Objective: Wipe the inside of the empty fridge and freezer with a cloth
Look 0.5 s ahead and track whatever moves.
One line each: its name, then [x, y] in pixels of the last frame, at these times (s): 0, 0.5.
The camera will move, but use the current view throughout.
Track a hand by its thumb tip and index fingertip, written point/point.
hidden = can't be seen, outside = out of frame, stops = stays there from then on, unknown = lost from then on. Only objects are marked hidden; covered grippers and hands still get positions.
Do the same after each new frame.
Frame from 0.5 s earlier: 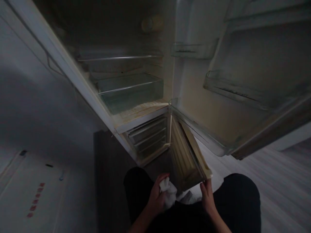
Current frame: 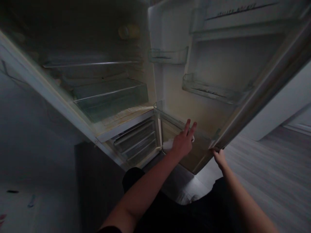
large white fridge door: [211, 74] [220, 63]
small white freezer door: [185, 148] [191, 138]
left hand: [191, 138]/[197, 122] [211, 125]/[213, 113]
right hand: [211, 147]/[213, 144] [218, 133]/[219, 131]

